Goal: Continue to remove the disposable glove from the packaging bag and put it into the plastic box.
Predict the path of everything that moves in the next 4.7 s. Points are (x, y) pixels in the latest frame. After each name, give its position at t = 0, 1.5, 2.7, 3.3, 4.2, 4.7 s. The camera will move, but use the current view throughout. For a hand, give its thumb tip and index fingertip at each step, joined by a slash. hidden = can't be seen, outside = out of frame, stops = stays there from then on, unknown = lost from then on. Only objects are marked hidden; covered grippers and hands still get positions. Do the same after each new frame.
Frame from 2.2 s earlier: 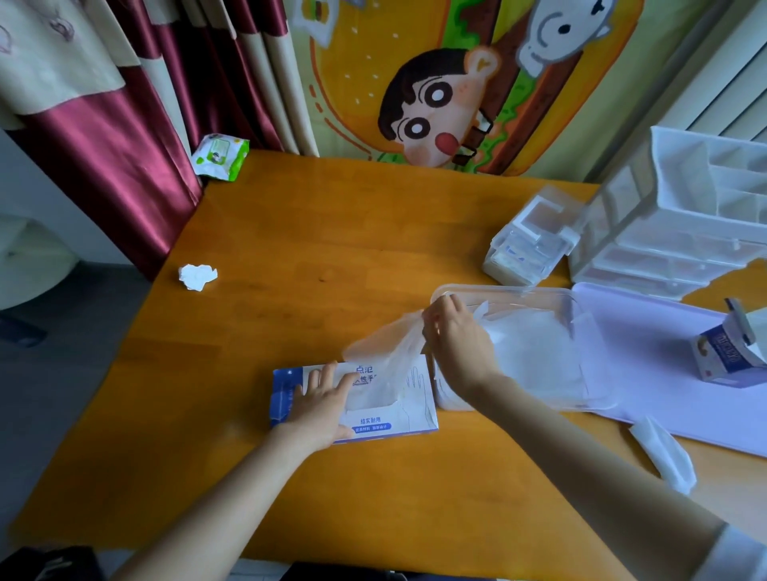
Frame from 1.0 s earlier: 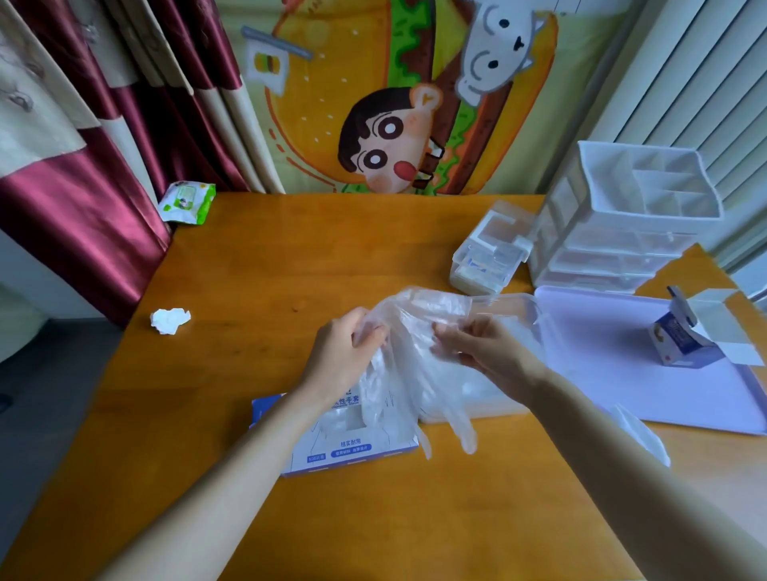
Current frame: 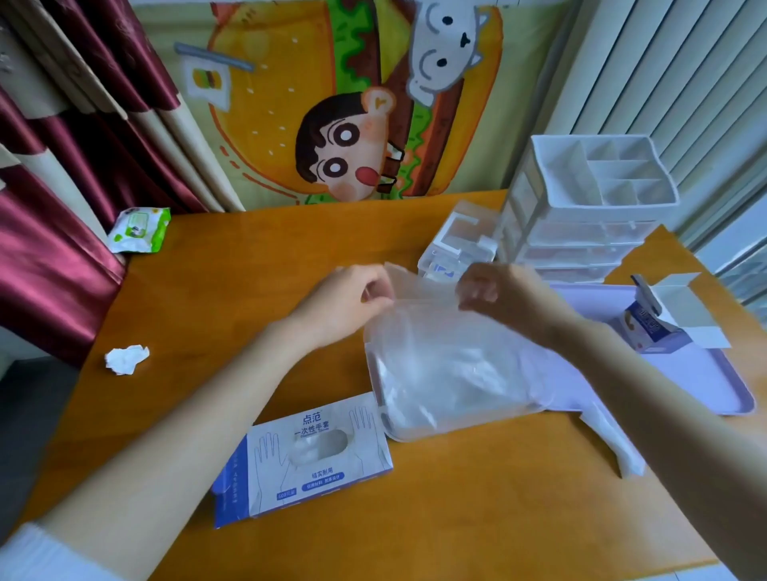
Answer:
clear disposable glove: (446, 347) (448, 365) (455, 367) stops
left hand: (394, 299)/(394, 299) (417, 405)/(424, 366) (325, 404)/(342, 387) (314, 471)/(312, 421) stops
right hand: (461, 305)/(461, 298) (459, 404)/(439, 356) (385, 431)/(357, 415) (328, 456)/(326, 450) (345, 435)/(327, 433) (335, 419)/(329, 418)

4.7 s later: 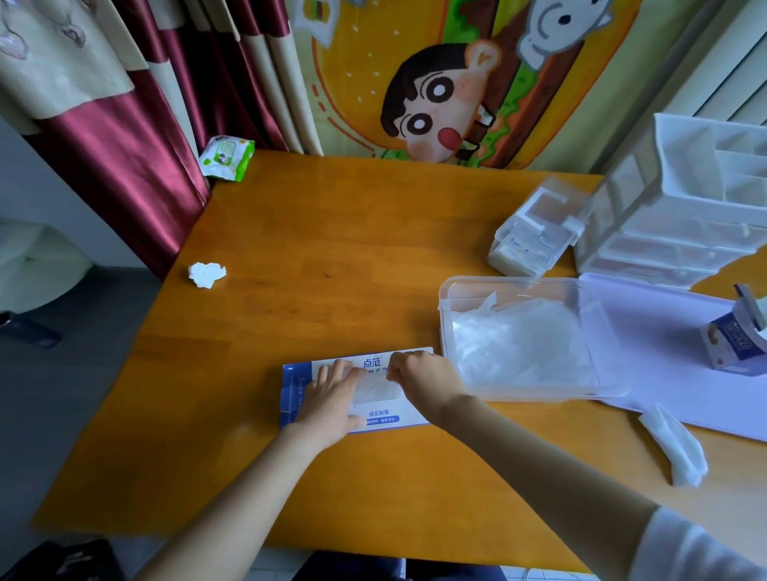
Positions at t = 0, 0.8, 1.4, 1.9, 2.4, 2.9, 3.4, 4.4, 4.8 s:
clear disposable glove: (378, 386) (452, 348) (479, 357) (519, 325) (532, 298) (505, 333) (500, 346) (521, 341) (521, 341)
left hand: (366, 411)/(368, 362) (410, 301)/(426, 286) (463, 299)/(450, 303) (476, 266)/(479, 268) (489, 325)/(500, 327) (463, 349)/(474, 351) (461, 368)/(486, 342) (472, 322)/(484, 308) (375, 415)/(371, 359)
right hand: (397, 364)/(389, 363) (466, 312)/(466, 315) (452, 326)/(476, 296) (552, 286)/(549, 284) (578, 320)/(567, 316) (525, 362)/(522, 363) (525, 371)/(508, 322) (507, 327)/(490, 303) (402, 407)/(375, 384)

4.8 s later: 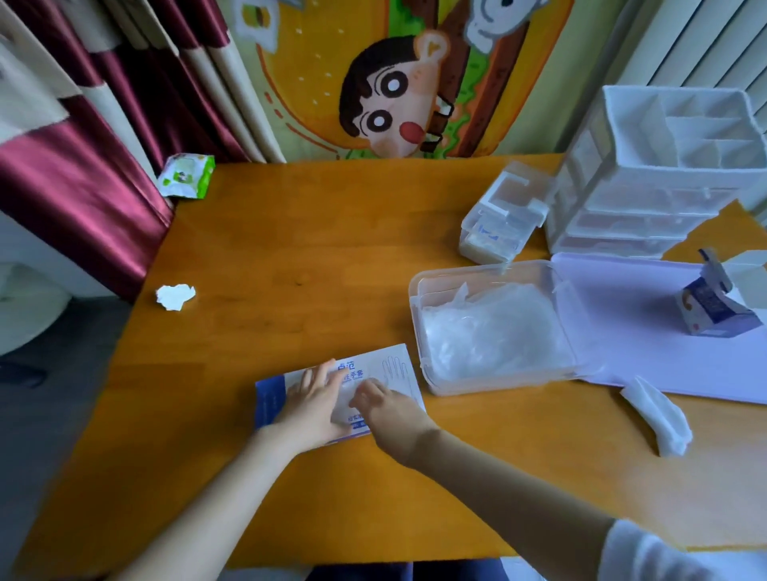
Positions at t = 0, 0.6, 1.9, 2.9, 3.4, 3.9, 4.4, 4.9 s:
clear disposable glove: hidden (348, 397) (412, 346) (452, 346) (519, 250) (489, 309) (500, 321) (482, 339)
left hand: (355, 421)/(347, 364) (352, 422)/(345, 361) (388, 314)/(392, 257) (424, 299)/(423, 287) (458, 254)/(462, 248) (442, 330)/(456, 326) (455, 328)/(469, 306) (439, 369)/(450, 331)
right hand: (381, 409)/(353, 390) (364, 394)/(361, 396) (432, 296)/(424, 303) (474, 320)/(471, 324) (589, 231)/(568, 224) (524, 337)/(494, 339) (500, 305)/(485, 297) (499, 352)/(491, 306)

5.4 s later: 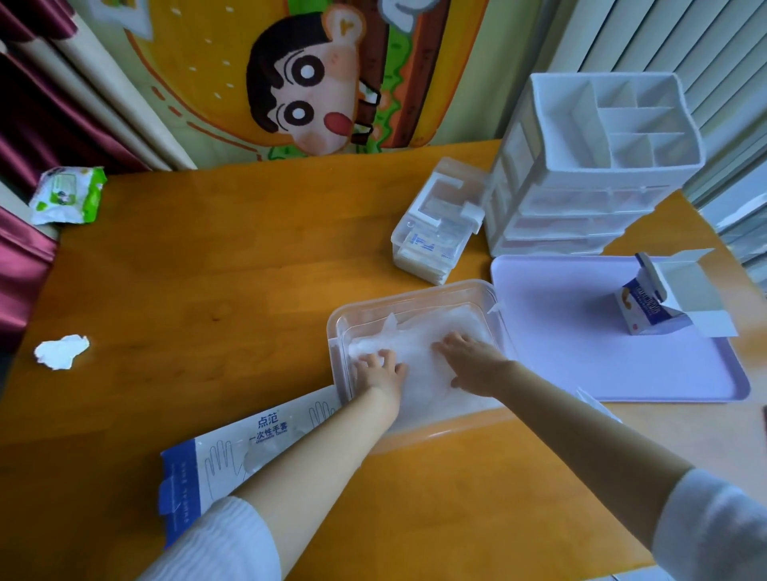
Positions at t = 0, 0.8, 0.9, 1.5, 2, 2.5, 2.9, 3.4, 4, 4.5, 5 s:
clear disposable glove: hidden hidden hidden (263, 465) (265, 460) (266, 430) (279, 433) (271, 384) (323, 434) (391, 426) (424, 273)
left hand: (373, 400)/(390, 354) (262, 459)/(261, 419) (272, 475)/(263, 420) (272, 477)/(265, 416) (272, 476)/(264, 415) (262, 481)/(263, 422) (301, 405)/(273, 331) (271, 354)/(284, 342) (332, 381)/(328, 318) (375, 340)/(365, 331) (380, 275)/(371, 277)
right hand: (447, 380)/(432, 338) (303, 467)/(274, 447) (298, 467)/(276, 447) (280, 460)/(282, 437) (285, 422)/(297, 422) (341, 350)/(327, 361) (309, 347)/(304, 354) (295, 370)/(317, 368) (341, 373)/(330, 368) (379, 352)/(378, 336) (445, 295)/(445, 292)

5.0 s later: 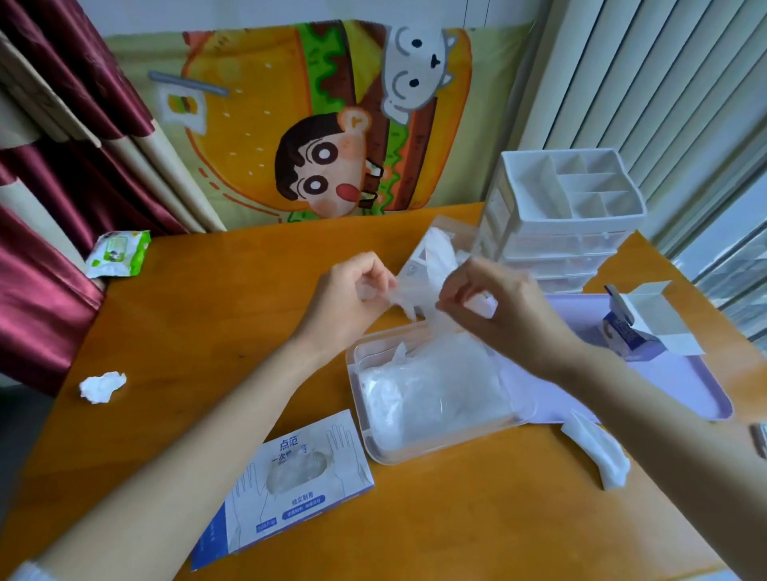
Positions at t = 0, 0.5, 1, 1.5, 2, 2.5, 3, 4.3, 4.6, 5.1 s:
clear disposable glove: (425, 281) (442, 350) (432, 381) (432, 387) (428, 388) (428, 388) (428, 388) hidden hidden hidden
clear disposable glove: hidden hidden hidden hidden hidden hidden (287, 471) (321, 380) (339, 384) (364, 415)
left hand: (391, 296)/(386, 294) (371, 378)/(393, 384) (394, 376)/(413, 352) (394, 431)/(408, 375) (402, 386)/(403, 360) (286, 475)/(282, 440) (292, 508)/(286, 440) (327, 373)/(335, 374) (312, 382)/(313, 386) (340, 379)/(340, 345)
right hand: (442, 303)/(441, 299) (403, 411)/(395, 396) (443, 379)/(431, 368) (455, 402)/(431, 357) (436, 389)/(433, 370) (322, 475)/(291, 460) (309, 457)/(306, 452) (338, 369)/(346, 382) (365, 349)/(374, 365) (369, 393)/(383, 377)

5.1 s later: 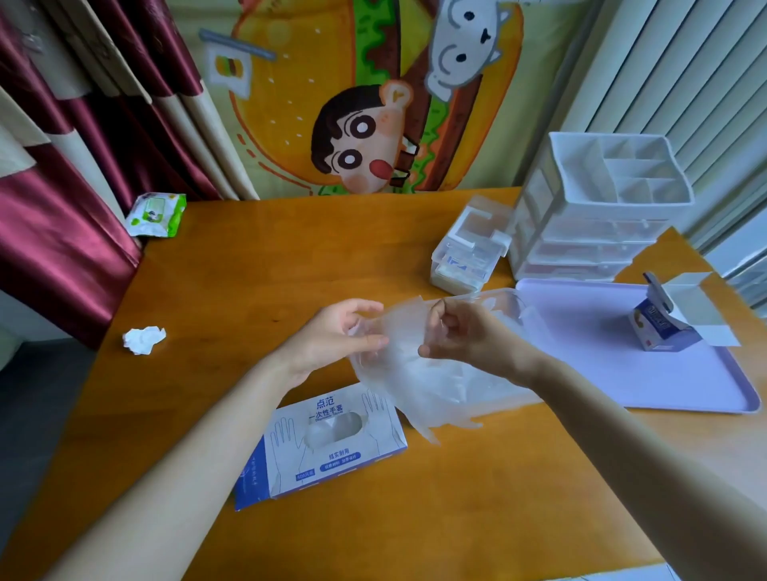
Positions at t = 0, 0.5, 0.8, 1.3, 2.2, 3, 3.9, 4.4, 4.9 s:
clear disposable glove: (419, 371) (461, 333) (488, 252) (473, 333) (464, 348) (465, 358) stops
clear disposable glove: hidden hidden hidden hidden hidden hidden hidden (326, 434) (337, 414)
left hand: (391, 339)/(389, 308) (429, 272)/(424, 272) (454, 230)/(442, 232) (418, 350)/(448, 356) (428, 382)/(443, 355) (431, 373)/(437, 349) (325, 464)/(316, 402) stops
right hand: (420, 353)/(434, 338) (477, 306)/(496, 305) (505, 278)/(525, 280) (491, 345)/(482, 357) (468, 367)/(457, 349) (471, 349)/(463, 340) (336, 442)/(328, 419) (353, 430)/(339, 424) (355, 389)/(354, 385)

